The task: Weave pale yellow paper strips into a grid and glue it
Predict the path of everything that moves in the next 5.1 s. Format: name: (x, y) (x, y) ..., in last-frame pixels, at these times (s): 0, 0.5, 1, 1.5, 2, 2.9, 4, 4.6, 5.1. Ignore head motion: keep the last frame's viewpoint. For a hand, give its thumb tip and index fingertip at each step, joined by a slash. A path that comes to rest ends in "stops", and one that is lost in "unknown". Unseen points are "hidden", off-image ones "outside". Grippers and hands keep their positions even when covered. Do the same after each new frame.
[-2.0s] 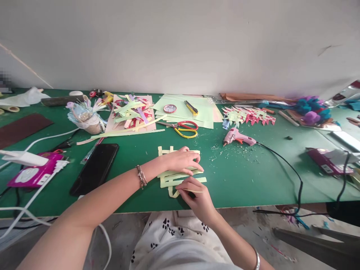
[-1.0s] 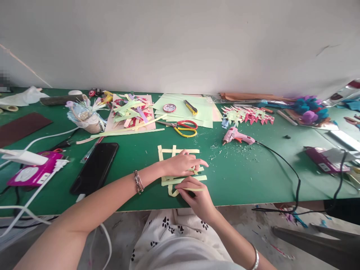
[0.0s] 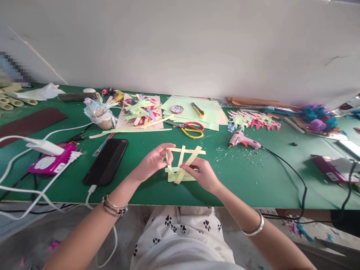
pale yellow paper strip weave: (175, 174) (176, 175) (169, 177) (169, 179) (175, 179) (179, 176) stops
folded pale yellow paper strip: (186, 165) (181, 161) (174, 175) (174, 172) (174, 163) (176, 160) (174, 160) stops
left hand: (169, 161)/(176, 147) (167, 166)/(172, 151) (169, 165)/(173, 153) (168, 166)/(172, 155) (175, 188)/(172, 161) (171, 185)/(172, 172) (174, 184)/(171, 178) (173, 183)/(175, 170) (174, 184)/(175, 169)
right hand: (183, 166)/(179, 169) (178, 163)/(178, 167) (170, 185)/(172, 180) (173, 172)/(179, 178) (174, 172)/(181, 177) (183, 182)/(181, 163) (181, 182)/(179, 179) stops

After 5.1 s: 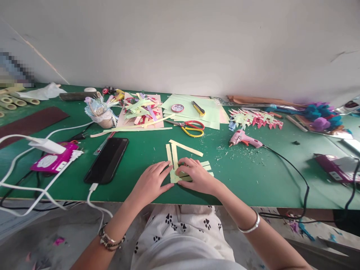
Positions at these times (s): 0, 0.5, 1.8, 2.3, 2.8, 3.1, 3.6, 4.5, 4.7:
left hand: (174, 183)/(175, 168) (173, 183)/(175, 168) (172, 182)/(176, 166) (174, 183)/(176, 171) (174, 182)/(173, 177) (173, 182)/(172, 179) (173, 182)/(173, 178) (171, 183)/(173, 178) (172, 187)/(178, 180)
right hand: (179, 182)/(178, 176) (178, 180)/(176, 175) (182, 173)/(177, 163) (181, 183)/(178, 175) (182, 182)/(179, 174) (181, 181)/(178, 176) stops

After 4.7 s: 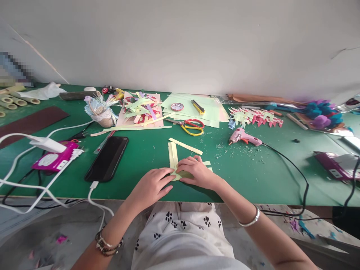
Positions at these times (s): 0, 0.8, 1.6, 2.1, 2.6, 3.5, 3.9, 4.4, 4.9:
left hand: (171, 185)/(177, 178) (180, 183)/(177, 179) (174, 170)/(171, 179) (173, 170)/(169, 180) (173, 170)/(169, 180) (174, 171)/(170, 182) (181, 172)/(174, 177) (175, 168)/(170, 179) (178, 168)/(170, 180)
right hand: (181, 179)/(177, 175) (191, 173)/(186, 169) (192, 180)/(188, 169) (191, 175)/(187, 175) (195, 171)/(194, 170) (201, 164)/(195, 169) (189, 164)/(183, 171) (198, 177)/(198, 160) (186, 179)/(182, 170)

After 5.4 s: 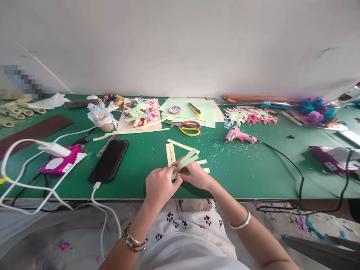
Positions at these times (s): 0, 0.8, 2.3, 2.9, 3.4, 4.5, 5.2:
right hand: (180, 175)/(173, 173) (187, 169)/(179, 161) (182, 169)/(173, 161) (185, 168)/(181, 165) (179, 165)/(178, 166) (177, 164)/(175, 165) (198, 161)/(192, 163)

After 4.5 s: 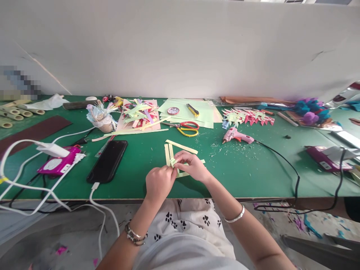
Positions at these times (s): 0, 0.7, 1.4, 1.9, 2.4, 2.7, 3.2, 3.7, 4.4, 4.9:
folded pale yellow paper strip: (182, 146) (182, 146) (182, 146) (182, 146) (182, 146) (182, 146) (182, 146) (182, 146) (192, 157) (179, 170)
right hand: (175, 164)/(174, 165) (196, 161)/(190, 163) (181, 162)/(177, 165) (177, 160)/(171, 159) (175, 163)/(170, 152) (175, 163)/(173, 161) (178, 158)/(174, 160) (192, 152)/(190, 152) (188, 169)/(186, 174) (185, 181)/(181, 185)

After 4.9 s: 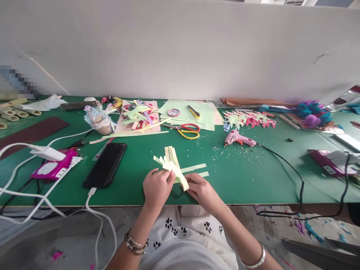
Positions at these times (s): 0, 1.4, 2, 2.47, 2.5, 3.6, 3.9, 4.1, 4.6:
folded pale yellow paper strip: (180, 175) (183, 196) (185, 198) (185, 198) (185, 198) (179, 166) (179, 168) (178, 169) (179, 164)
left hand: (171, 170)/(170, 182) (174, 175)/(176, 176) (174, 177)/(181, 173) (182, 178)/(182, 173) (182, 177)/(182, 173) (172, 175)/(170, 180) (172, 175)/(171, 180) stops
right hand: (187, 186)/(182, 190) (185, 190)/(182, 188) (187, 191)/(180, 193) (188, 191)/(181, 194) (188, 191)/(181, 194) (181, 177)/(181, 180) (184, 180)/(183, 182) (183, 187)/(182, 187) (185, 179)/(182, 182)

